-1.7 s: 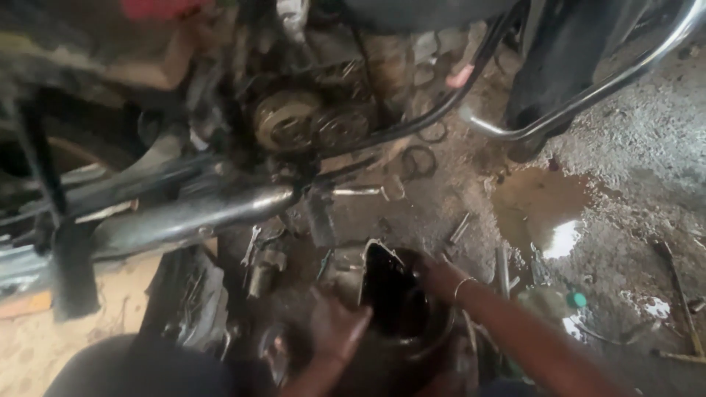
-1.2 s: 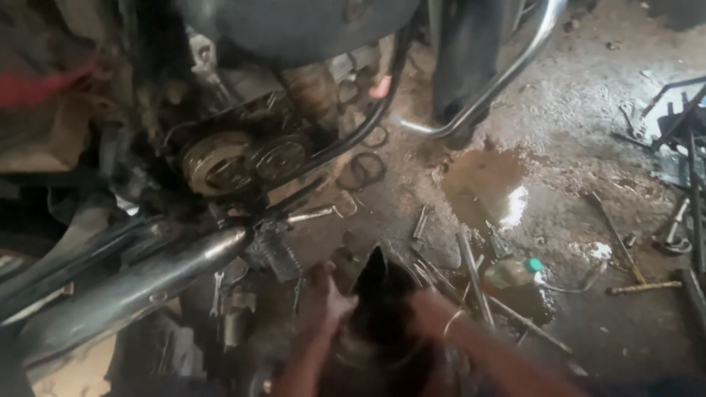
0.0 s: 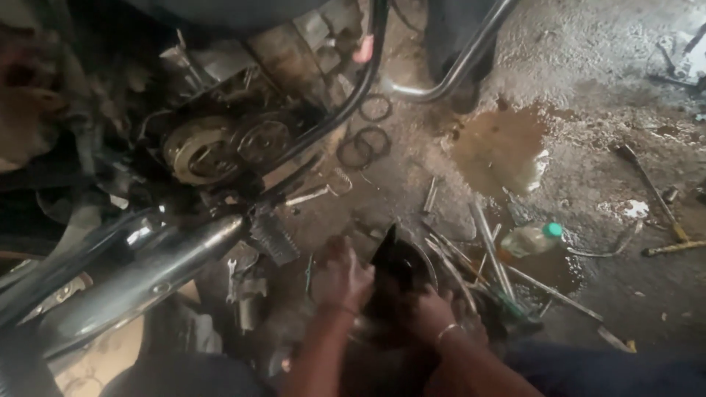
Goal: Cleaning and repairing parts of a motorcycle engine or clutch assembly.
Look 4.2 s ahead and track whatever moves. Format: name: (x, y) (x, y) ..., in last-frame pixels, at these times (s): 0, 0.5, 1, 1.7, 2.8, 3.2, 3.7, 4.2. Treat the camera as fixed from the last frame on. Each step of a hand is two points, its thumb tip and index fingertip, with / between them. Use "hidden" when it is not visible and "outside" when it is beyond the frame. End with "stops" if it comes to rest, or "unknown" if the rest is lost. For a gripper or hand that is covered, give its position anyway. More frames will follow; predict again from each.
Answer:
black oily clutch cover: (390, 278) (380, 281) (371, 265) (382, 263) (367, 257) (369, 256) (365, 260) (367, 255)
small dark cleaning rag: (410, 298) (403, 287) (371, 278) (384, 295) (377, 291) (374, 288) (383, 277) (355, 277)
left hand: (368, 264)/(340, 237) (362, 260)/(341, 232) (359, 255)/(336, 227) (357, 243)/(350, 220) (348, 237)/(345, 228) (350, 235)/(354, 217) (348, 234)/(353, 214) (347, 236)/(356, 206)
right hand: (402, 317)/(401, 309) (399, 295)/(389, 278) (368, 297)/(369, 287) (379, 300)/(373, 282) (371, 296)/(370, 269) (373, 279)/(372, 271) (372, 272)/(371, 265) (349, 281)/(348, 272)

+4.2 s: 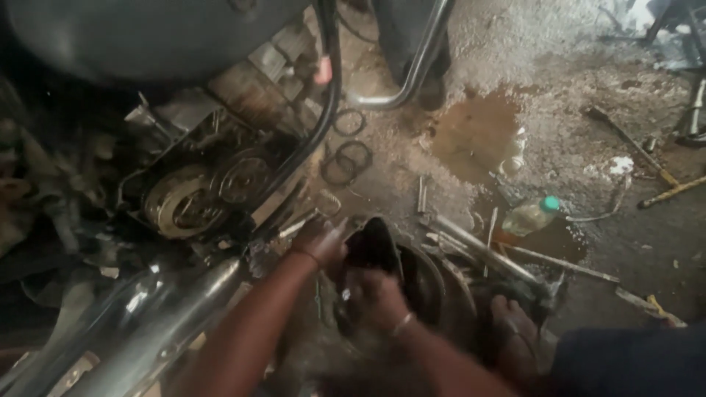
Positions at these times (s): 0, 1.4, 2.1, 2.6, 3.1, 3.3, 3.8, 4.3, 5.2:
small dark cleaning rag: (360, 287) (377, 291) (376, 290) (385, 291) (383, 277) (388, 282) (368, 282) (384, 274) (370, 282)
left hand: (344, 249)/(346, 218) (342, 249)/(347, 219) (344, 248)/(346, 223) (345, 249)/(347, 224) (345, 246)/(344, 227) (342, 244)/(343, 232) (342, 247)/(343, 242) (341, 247)/(342, 240) (347, 243)/(337, 230)
right hand: (355, 292)/(352, 284) (369, 292)/(372, 290) (369, 289)/(375, 291) (378, 298)/(388, 294) (372, 276)/(386, 272) (378, 282)/(387, 280) (368, 272)/(377, 274) (372, 271)/(377, 269) (363, 275)/(364, 266)

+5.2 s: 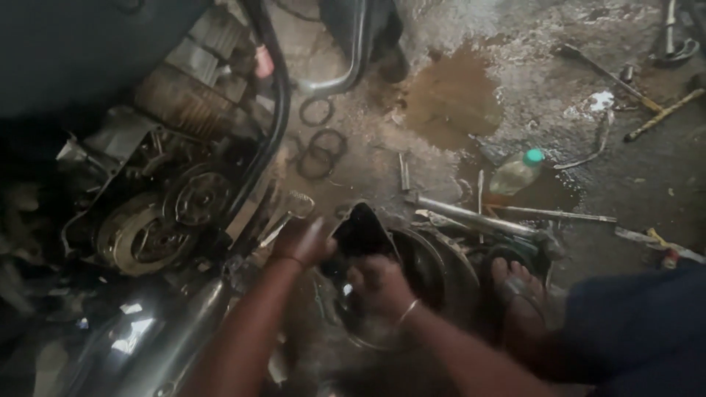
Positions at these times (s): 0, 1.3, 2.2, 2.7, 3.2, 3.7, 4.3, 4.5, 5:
black oily clutch cover: (359, 251) (351, 260) (348, 267) (339, 267) (341, 270) (343, 267) (335, 260) (331, 253) (337, 265)
small dark cleaning rag: (364, 278) (364, 277) (356, 289) (365, 269) (359, 287) (366, 270) (386, 279) (381, 276) (385, 281)
left hand: (334, 243)/(321, 231) (325, 250)/(319, 224) (317, 261)/(310, 236) (310, 259)/(301, 230) (315, 258)/(306, 227) (319, 258)/(307, 223) (310, 246)/(307, 227) (305, 242)/(297, 222) (312, 241)/(313, 231)
right hand: (355, 273)/(354, 263) (353, 276)/(357, 277) (345, 283)/(353, 288) (349, 271)/(351, 265) (349, 278)/(349, 278) (350, 276)/(354, 274) (397, 307)/(394, 300) (382, 307)/(374, 290) (383, 291)/(391, 284)

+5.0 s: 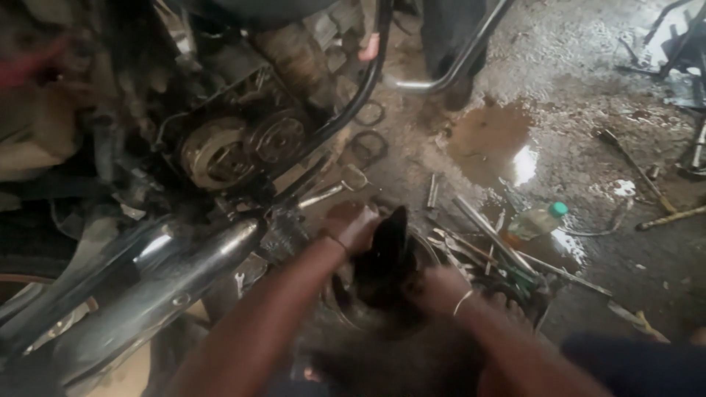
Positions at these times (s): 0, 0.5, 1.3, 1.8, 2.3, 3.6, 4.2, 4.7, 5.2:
black oily clutch cover: (385, 256) (376, 238) (382, 239) (383, 242) (376, 246) (379, 244) (377, 246) (379, 242) (375, 248)
small dark cleaning rag: (414, 287) (386, 262) (388, 268) (401, 265) (394, 260) (367, 265) (400, 251) (374, 252) (402, 270)
left hand: (370, 227)/(372, 219) (359, 222)/(358, 218) (363, 223)/(359, 218) (362, 227)/(358, 224) (360, 230)/(355, 226) (360, 230)/(349, 228) (360, 229)/(350, 223) stops
right hand: (410, 294)/(417, 292) (379, 265)/(378, 247) (379, 270)/(379, 254) (386, 260)/(383, 257) (389, 253)/(386, 247) (366, 268)/(366, 257) (385, 252)/(387, 247) (379, 257)/(377, 247) (397, 271)/(397, 269)

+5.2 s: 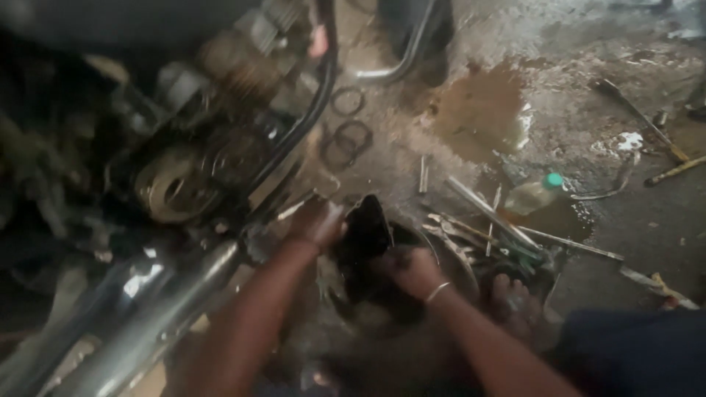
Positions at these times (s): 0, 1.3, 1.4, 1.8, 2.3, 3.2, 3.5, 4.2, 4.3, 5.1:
small dark cleaning rag: (395, 260) (391, 231) (387, 221) (392, 229) (389, 233) (404, 236) (404, 230) (403, 244) (399, 232) (408, 234)
left hand: (342, 226)/(338, 222) (347, 204)/(351, 203) (350, 205)/(350, 204) (346, 210)/(347, 210) stops
right hand: (389, 262)/(389, 260) (391, 244)/(373, 229) (388, 241)/(370, 221) (391, 233)/(381, 219) (384, 245)/(377, 233) (403, 253)/(398, 234) (406, 245)/(402, 234) (408, 267)/(397, 247) (406, 264)/(392, 243) (413, 256)/(409, 241)

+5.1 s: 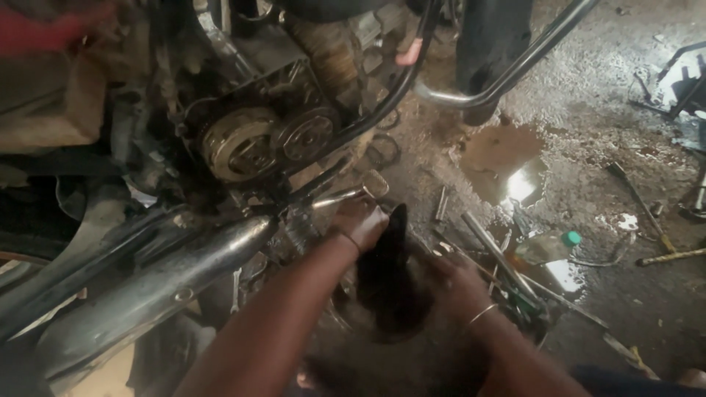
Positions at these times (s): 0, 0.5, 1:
small dark cleaning rag: (425, 262) (422, 266) (402, 275)
right hand: (425, 285)/(423, 269) (418, 277)/(412, 267) (395, 280)/(395, 267)

